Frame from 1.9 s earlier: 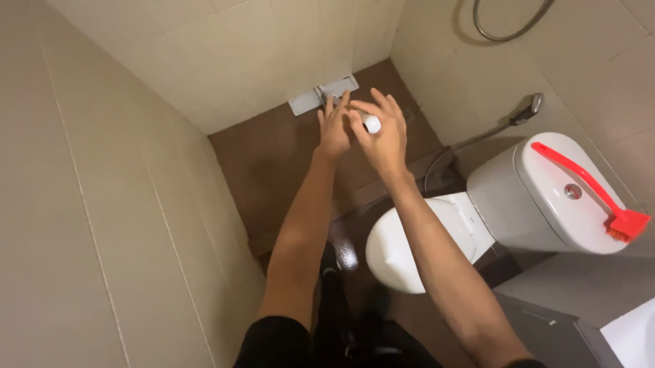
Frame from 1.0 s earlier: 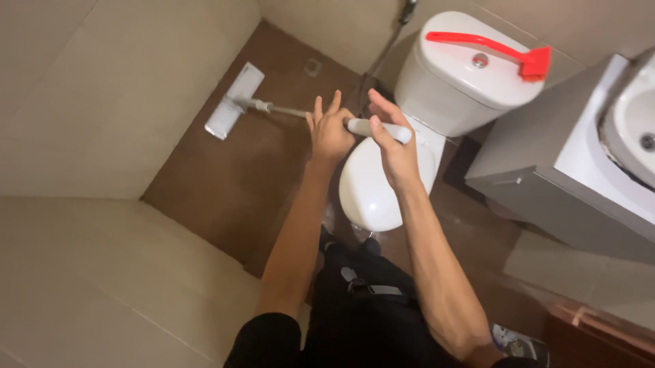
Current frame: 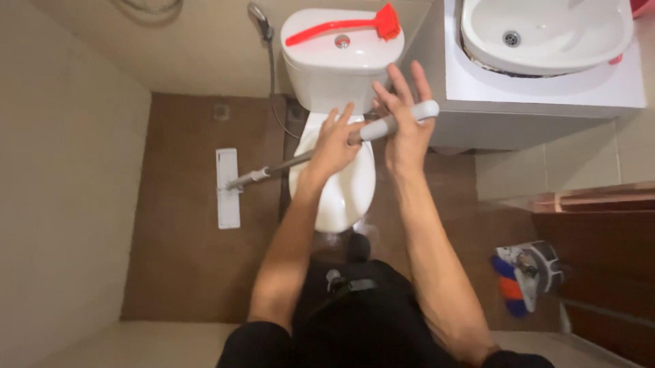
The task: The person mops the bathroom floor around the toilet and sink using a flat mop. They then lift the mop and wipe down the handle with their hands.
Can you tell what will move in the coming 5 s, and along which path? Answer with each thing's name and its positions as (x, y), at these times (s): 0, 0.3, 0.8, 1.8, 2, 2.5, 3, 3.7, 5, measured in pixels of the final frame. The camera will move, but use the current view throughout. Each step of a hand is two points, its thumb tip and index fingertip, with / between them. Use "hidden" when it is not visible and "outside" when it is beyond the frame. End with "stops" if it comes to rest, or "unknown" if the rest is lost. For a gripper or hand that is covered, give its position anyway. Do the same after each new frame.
white flat mop with metal pole: (292, 163) (268, 171) (204, 177) (199, 193) (230, 195) (283, 200) (266, 200) (167, 192) (171, 194)
left hand: (361, 145)/(372, 122) (344, 155)/(360, 128) (280, 169)/(270, 125) (272, 175)/(264, 154) (298, 176)/(292, 151) (347, 186)/(346, 159) (320, 195)/(332, 163) (233, 187)/(233, 156) (243, 188)/(243, 157)
right hand: (399, 93)/(417, 67) (369, 126)/(403, 80) (283, 154)/(319, 103) (275, 181)/(301, 133) (309, 181)/(339, 130) (380, 194)/(416, 142) (357, 191)/(393, 140) (220, 184)/(236, 140) (231, 186)/(252, 141)

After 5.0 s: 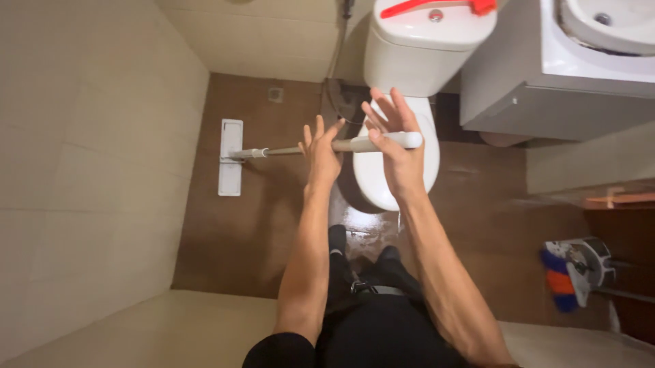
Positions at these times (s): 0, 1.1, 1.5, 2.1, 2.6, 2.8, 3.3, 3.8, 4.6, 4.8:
white flat mop with metal pole: (286, 151) (422, 163) (379, 165) (288, 150) (260, 142) (262, 145) (299, 156) (381, 169) (369, 177) (339, 178)
left hand: (339, 152)/(342, 119) (461, 170)/(495, 138) (419, 171)/(442, 142) (335, 157)/(348, 122) (309, 150)/(313, 113) (314, 153)/(314, 114) (350, 159)/(347, 114) (432, 171)/(455, 140) (420, 173)/(435, 143) (389, 176)/(402, 148)
right hand: (373, 135)/(393, 89) (594, 151)/(644, 109) (512, 155)/(554, 114) (379, 129)/(405, 92) (341, 120)/(362, 87) (348, 123)/(370, 92) (417, 129)/(427, 104) (570, 141)/(565, 116) (525, 139)/(521, 118) (470, 144)/(473, 127)

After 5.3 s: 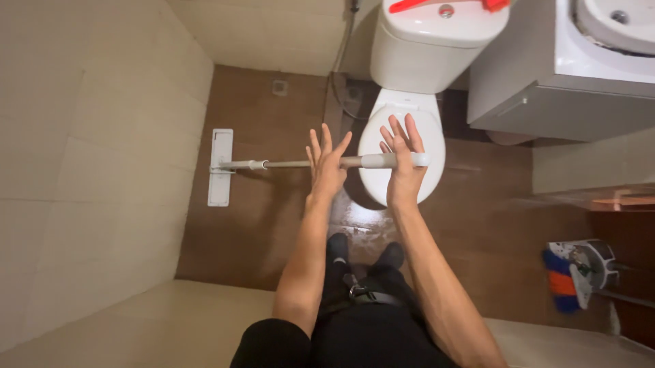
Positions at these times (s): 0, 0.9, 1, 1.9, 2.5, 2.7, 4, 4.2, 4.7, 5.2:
white flat mop with metal pole: (290, 164) (286, 166) (298, 162) (419, 162) (385, 147) (349, 132) (264, 103) (274, 109) (346, 125) (399, 136)
left hand: (341, 167)/(351, 134) (345, 167)/(349, 137) (356, 164)/(361, 131) (467, 167)/(496, 131) (431, 152)/(456, 119) (394, 138)/(415, 108) (313, 120)/(320, 86) (326, 116)/(333, 88) (406, 124)/(418, 98) (456, 142)/(485, 109)
right hand: (400, 138)/(410, 118) (399, 148)/(420, 117) (413, 143)/(440, 110) (602, 148)/outside (536, 129)/(584, 94) (479, 112)/(513, 77) (348, 82)/(367, 56) (368, 88)/(388, 61) (476, 111)/(526, 70) (568, 127)/(639, 84)

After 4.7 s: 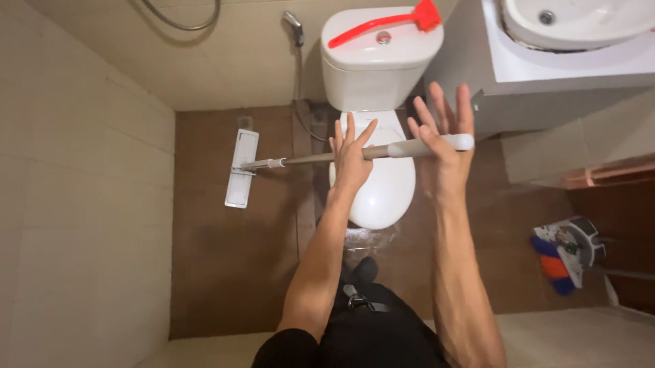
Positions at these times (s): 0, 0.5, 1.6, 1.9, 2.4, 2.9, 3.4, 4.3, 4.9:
white flat mop with metal pole: (310, 158) (361, 162) (386, 161) (357, 148) (276, 122) (231, 117) (224, 121) (232, 176) (220, 160)
left hand: (370, 146)/(377, 121) (420, 157)/(440, 123) (426, 155)/(447, 131) (404, 142)/(422, 116) (329, 121)/(338, 96) (287, 117)/(290, 87) (284, 120)/(280, 96) (288, 164)/(269, 144) (276, 143)/(265, 127)
right hand: (423, 132)/(464, 87) (508, 136)/(564, 88) (518, 134)/(559, 93) (482, 111)/(518, 74) (366, 81)/(384, 51) (309, 79)/(313, 49) (300, 96)/(305, 67) (291, 199)/(280, 183) (282, 177)/(261, 168)

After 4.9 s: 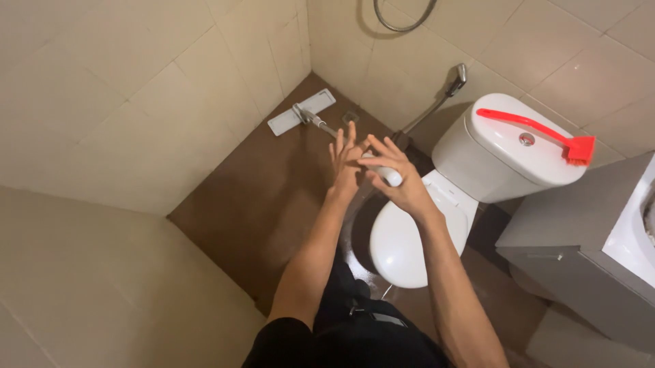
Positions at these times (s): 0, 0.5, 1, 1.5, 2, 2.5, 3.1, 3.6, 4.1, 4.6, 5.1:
white flat mop with metal pole: (331, 131) (320, 118) (316, 123) (317, 139) (338, 180) (361, 190) (345, 145) (340, 127) (350, 135) (351, 146) (355, 151)
left hand: (374, 152)/(375, 134) (359, 141)/(360, 132) (358, 151)/(357, 138) (360, 166)/(351, 154) (368, 202)/(379, 183) (404, 195)/(411, 195) (361, 178)/(370, 166) (356, 156)/(364, 143) (375, 167)/(376, 152) (394, 167)/(397, 133) (387, 184)/(398, 161)
right hand: (372, 180)/(363, 160) (356, 169)/(347, 152) (348, 178)/(347, 155) (339, 201)/(340, 179) (368, 221)/(359, 205) (408, 215)/(411, 203) (339, 203)/(346, 176) (338, 172)/(340, 155) (348, 184)/(358, 161) (377, 181)/(381, 148) (377, 198)/(384, 170)

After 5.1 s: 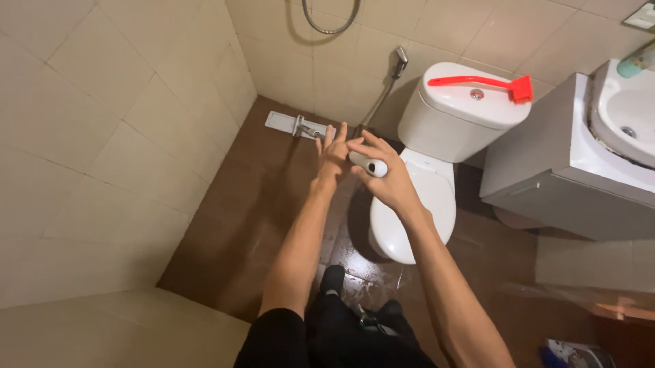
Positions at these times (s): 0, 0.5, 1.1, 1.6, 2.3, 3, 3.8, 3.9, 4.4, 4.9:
white flat mop with metal pole: (322, 138) (319, 135) (320, 137) (323, 134) (354, 137) (355, 130) (332, 137) (324, 134) (318, 121) (319, 125)
left hand: (360, 162)/(364, 138) (357, 156)/(358, 152) (353, 156)/(355, 139) (351, 156)/(354, 146) (391, 159)/(396, 134) (387, 153)/(387, 138) (380, 149)/(379, 138) (374, 147)/(371, 134) (353, 137)/(350, 121) (348, 140)/(348, 133)
right hand: (355, 171)/(353, 144) (349, 177)/(345, 150) (347, 165)/(343, 137) (339, 177)/(339, 154) (385, 166)/(383, 145) (381, 169)/(379, 151) (364, 167)/(363, 148) (358, 164)/(356, 144) (338, 154)/(335, 136) (332, 156)/(330, 140)

